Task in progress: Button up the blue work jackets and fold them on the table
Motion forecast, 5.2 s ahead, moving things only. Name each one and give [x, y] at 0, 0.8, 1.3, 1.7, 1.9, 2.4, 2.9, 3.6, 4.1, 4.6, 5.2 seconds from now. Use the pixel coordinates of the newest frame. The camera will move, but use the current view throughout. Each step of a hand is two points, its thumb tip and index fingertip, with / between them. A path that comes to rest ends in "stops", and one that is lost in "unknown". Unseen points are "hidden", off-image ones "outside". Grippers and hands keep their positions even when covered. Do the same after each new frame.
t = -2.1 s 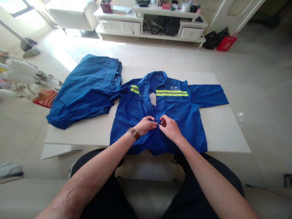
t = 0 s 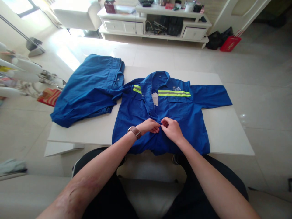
blue work jacket with yellow reflective stripes: [161, 114] [161, 114] [161, 114] [160, 115] [160, 115] [160, 115] [159, 121] [159, 123] stops
left hand: [163, 125]/[159, 129] [163, 126]/[157, 128] [163, 126]/[158, 128] [160, 127]/[156, 129] [160, 127]/[157, 129] [152, 127]/[151, 117] [149, 123]/[147, 123] [150, 124]/[151, 124] [152, 125]/[153, 125] [152, 126]/[154, 125] [153, 125]/[158, 124]

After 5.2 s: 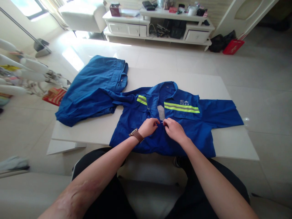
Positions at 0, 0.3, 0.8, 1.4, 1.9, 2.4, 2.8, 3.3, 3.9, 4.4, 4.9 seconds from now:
left hand: [155, 126]/[160, 125] [160, 126]/[163, 126] [162, 126]/[165, 126] [167, 125]/[164, 124] [165, 124]/[163, 123] [167, 125]/[164, 127] [166, 123]/[163, 126] [164, 123]/[162, 127] [165, 127]/[164, 128] [164, 131]/[162, 132] [156, 124]/[154, 121]

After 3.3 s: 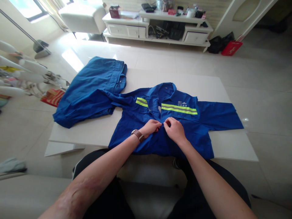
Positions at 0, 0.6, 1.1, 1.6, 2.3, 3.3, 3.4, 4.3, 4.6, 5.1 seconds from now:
blue work jacket with yellow reflective stripes: [162, 127] [162, 128] [162, 129] [161, 130] [161, 133] [166, 133] stops
left hand: [162, 124]/[160, 128] [164, 128]/[162, 129] [162, 132]/[160, 133] [154, 125]/[153, 122] [156, 120]/[156, 119] [168, 120]/[167, 119] [168, 121]/[168, 120] [169, 120]/[170, 119] [169, 121]/[170, 119] [172, 119]/[169, 119]
right hand: [165, 123]/[165, 125] [164, 124]/[164, 126] [166, 124]/[164, 126] [165, 129]/[163, 126] [164, 129]/[161, 121] [174, 119]/[173, 119] [175, 119]/[175, 119] [172, 119]/[171, 119] [172, 120]/[171, 120] [171, 120]/[170, 122]

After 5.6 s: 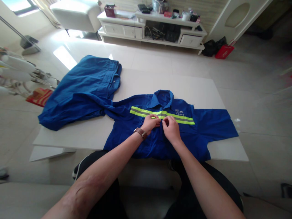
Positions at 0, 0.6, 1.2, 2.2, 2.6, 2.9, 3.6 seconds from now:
blue work jacket with yellow reflective stripes: [160, 134] [160, 134] [158, 133] [157, 125] [157, 123] [156, 118] [157, 115]
left hand: [163, 120]/[158, 118] [162, 123]/[160, 119] [146, 127]/[143, 115] [145, 142]/[146, 119] [145, 140]/[144, 118] [145, 134]/[142, 114] unknown
right hand: [164, 121]/[163, 123] [163, 119]/[164, 122] [169, 128]/[172, 120] [163, 139]/[164, 121] [162, 138]/[165, 123] [164, 129]/[164, 116] [164, 135]/[164, 124]

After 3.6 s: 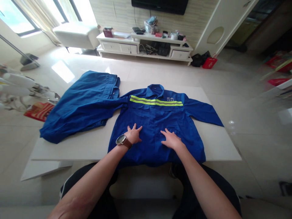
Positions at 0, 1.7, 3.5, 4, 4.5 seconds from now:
blue work jacket with yellow reflective stripes: [154, 122] [155, 126] [132, 120] [142, 121] [149, 122]
right hand: [162, 140]/[162, 130] [215, 108]/[219, 106] [31, 122]/[37, 123] unknown

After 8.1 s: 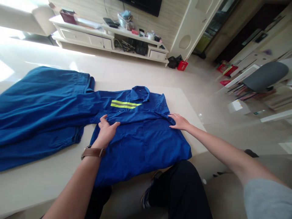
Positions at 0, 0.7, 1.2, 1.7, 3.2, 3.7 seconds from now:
right hand: [170, 124]/[168, 116] [154, 120]/[152, 115] [137, 127]/[132, 128] [139, 131]/[140, 123] [181, 141]/[178, 134] [181, 141]/[178, 134]

